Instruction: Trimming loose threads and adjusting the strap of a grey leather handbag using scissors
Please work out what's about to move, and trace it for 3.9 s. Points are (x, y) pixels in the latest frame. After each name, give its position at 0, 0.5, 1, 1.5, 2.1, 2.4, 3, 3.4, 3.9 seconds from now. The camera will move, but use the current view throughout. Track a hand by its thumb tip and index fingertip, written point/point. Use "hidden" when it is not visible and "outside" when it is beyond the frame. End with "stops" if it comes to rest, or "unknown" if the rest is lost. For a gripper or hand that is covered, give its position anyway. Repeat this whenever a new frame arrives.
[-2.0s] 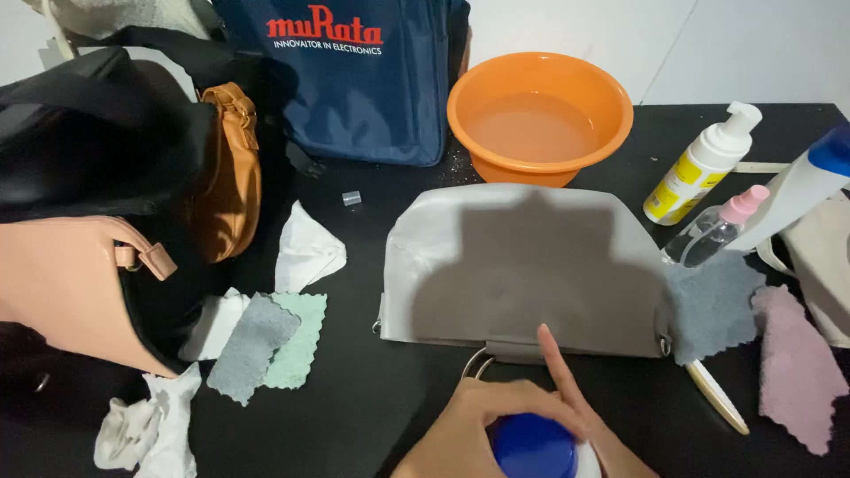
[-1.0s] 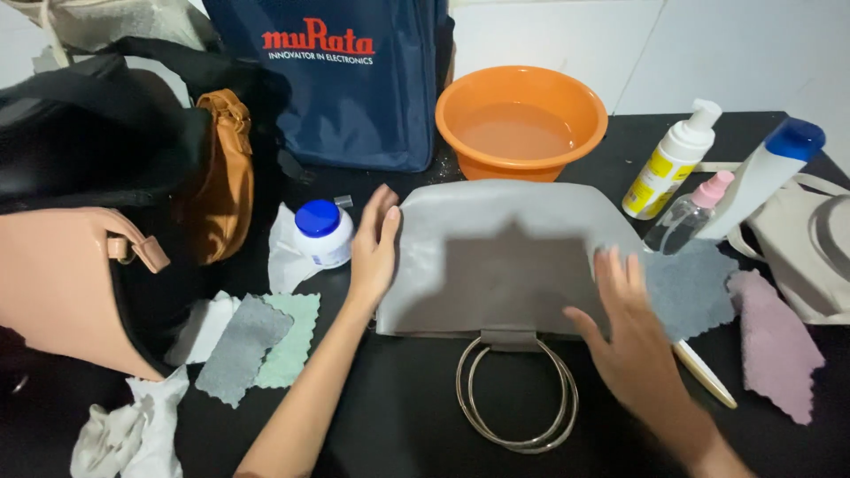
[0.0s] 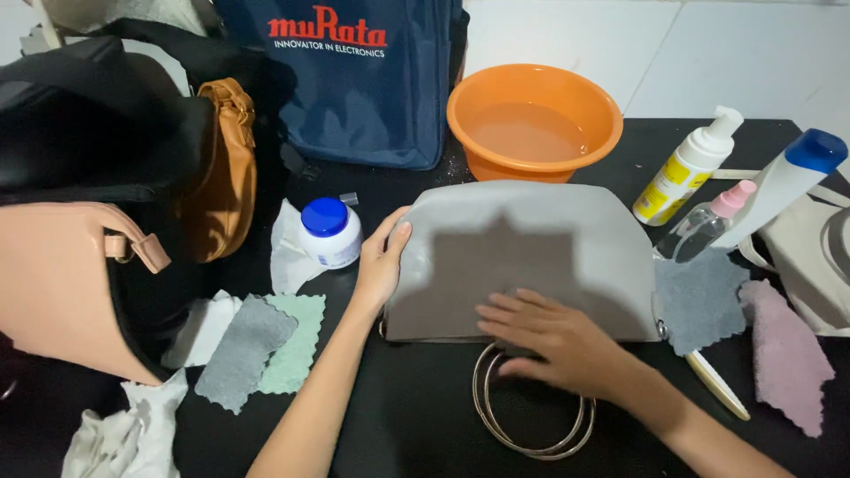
left hand: (405, 224)/(410, 206) (405, 223)/(409, 207) (401, 236)/(400, 222) (487, 299)/(465, 267) (485, 298)/(490, 269) (444, 261)/(428, 209) (365, 231)/(398, 215) (331, 235)/(396, 219) (387, 227)/(403, 213)
right hand: (490, 368)/(475, 319) (478, 352)/(472, 279) (466, 324)/(487, 308) (493, 324)/(511, 326) (500, 312)/(502, 301) (494, 292)/(510, 245) (413, 383)/(397, 338) (403, 326)/(401, 230) (441, 280)/(417, 322)

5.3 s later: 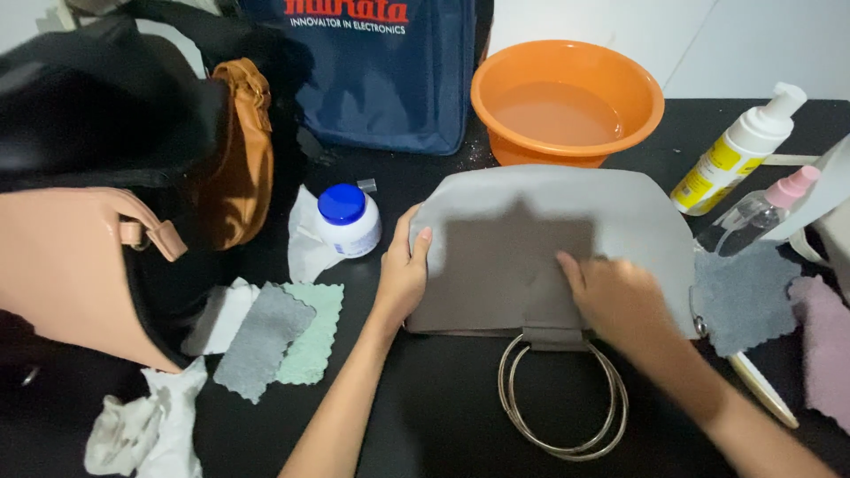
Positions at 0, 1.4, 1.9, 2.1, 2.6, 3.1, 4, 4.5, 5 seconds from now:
grey leather handbag with ring handles: (550, 252) (553, 251) (554, 251) (553, 248) (551, 249) (553, 248) (552, 259) (553, 257) (570, 248)
left hand: (425, 226)/(423, 201) (425, 226)/(423, 201) (427, 227)/(426, 202) (427, 224)/(425, 199) (426, 225)/(425, 200) (428, 226)/(425, 199) (425, 234)/(423, 209) (429, 234)/(422, 205) (572, 314)/(566, 253)
right hand: (562, 258)/(592, 289) (469, 192)/(508, 201) (468, 181)/(503, 198) (505, 187)/(533, 195) (563, 252)/(604, 273) (567, 225)/(613, 248) (577, 313)/(602, 310) (507, 326)/(533, 251) (634, 261)/(639, 311)

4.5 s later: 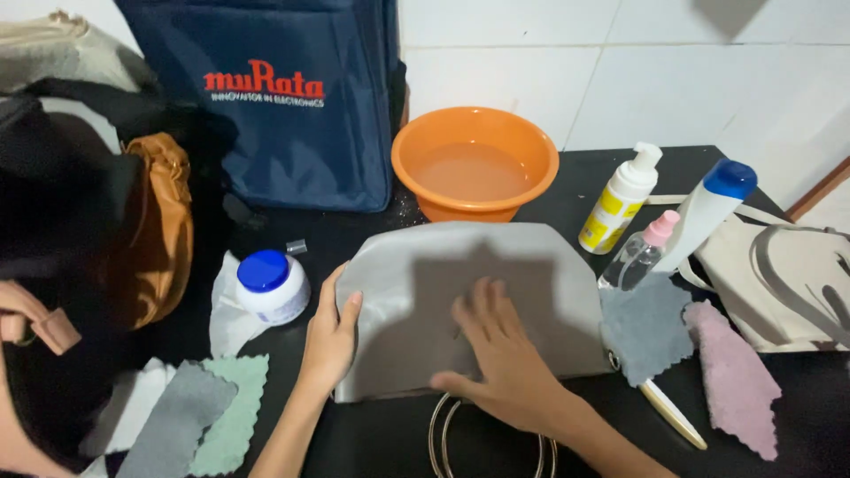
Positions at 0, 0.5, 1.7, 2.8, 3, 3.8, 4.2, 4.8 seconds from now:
left hand: (354, 295)/(348, 266) (491, 364)/(482, 304) (453, 319)/(476, 272) (403, 375)/(382, 305) (439, 406)/(431, 343) (456, 336)/(446, 274) (465, 348)/(458, 292) (464, 358)/(467, 312)
right hand: (435, 381)/(456, 303) (542, 307)/(553, 353) (547, 306)/(545, 365) (551, 306)/(539, 359) (553, 305)/(537, 360) (538, 352)/(517, 366) (545, 335)/(512, 324) (531, 343)/(498, 354)

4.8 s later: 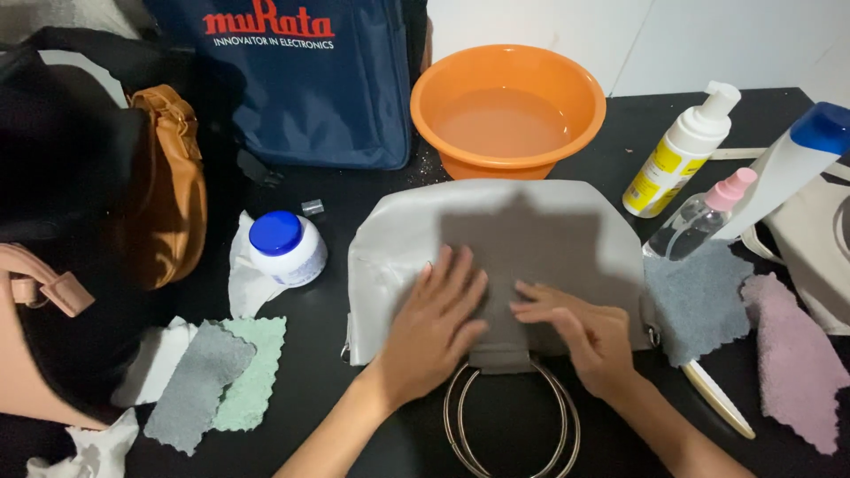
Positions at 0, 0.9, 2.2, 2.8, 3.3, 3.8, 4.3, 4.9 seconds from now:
grey leather handbag with ring handles: (498, 270) (513, 264) (510, 371) (506, 369) stops
left hand: (482, 324)/(486, 275) (362, 254)/(321, 195) (311, 361)/(365, 329) (454, 276)/(479, 257) (472, 294)/(483, 268) (471, 325)/(476, 308) (468, 326)/(474, 307) (465, 325)/(464, 303)
right hand: (556, 311)/(519, 321) (667, 263)/(746, 205) (654, 379)/(644, 323) (531, 327)/(482, 284) (549, 274)/(534, 256) (543, 289)/(507, 273) (530, 295)/(509, 284) (525, 294)/(513, 282)

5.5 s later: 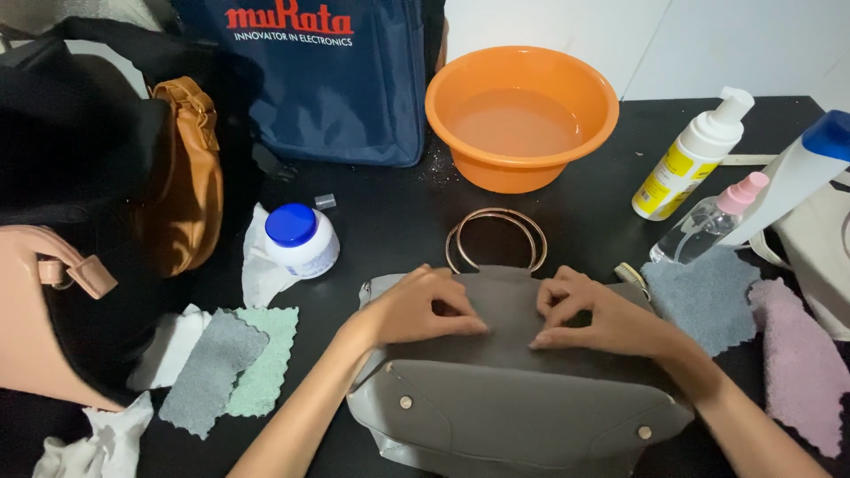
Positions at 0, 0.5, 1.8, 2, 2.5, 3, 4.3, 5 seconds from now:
grey leather handbag with ring handles: (519, 368) (521, 372) (512, 380) (511, 379) (518, 405) stops
left hand: (489, 331)/(485, 328) (480, 302)/(507, 305) (489, 339)/(496, 268) (486, 338)/(492, 266) (483, 329)/(507, 284) (453, 331)/(462, 368) (413, 256)/(439, 244) (399, 248)/(415, 232)
right hand: (532, 343)/(539, 356) (554, 304)/(509, 315) (729, 366)/(690, 405) (743, 344)/(693, 348) (597, 305)/(525, 329) (647, 269)/(638, 359) (595, 288)/(590, 246) (595, 302)/(582, 244)

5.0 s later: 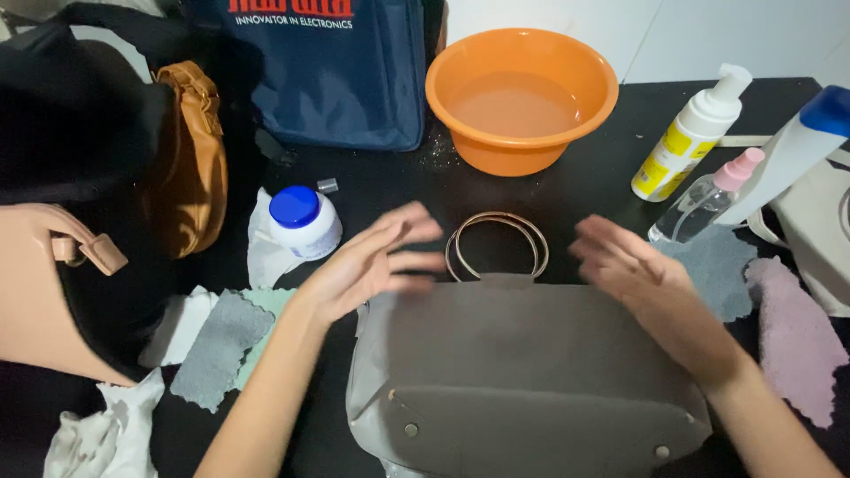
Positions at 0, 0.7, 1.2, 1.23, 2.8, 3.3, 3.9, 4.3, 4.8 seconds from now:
grey leather handbag with ring handles: (527, 378) (526, 374) (521, 333) (522, 330) (528, 335) (538, 329) (527, 322) (524, 314) (517, 327)
left hand: (404, 231)/(420, 217) (450, 321)/(418, 304) (426, 254)/(401, 241) (425, 251)/(398, 239) (482, 326)/(470, 250) (444, 302)/(468, 263) (342, 271)/(321, 235) (372, 258)/(386, 240) (381, 268)/(397, 268)
right hand: (598, 282)/(585, 227) (611, 299)/(597, 272) (658, 287)/(644, 246) (658, 283)/(658, 250) (672, 289)/(680, 241) (673, 291)/(681, 248) (668, 284)/(673, 246) (643, 269)/(635, 250) (609, 273)/(610, 255)

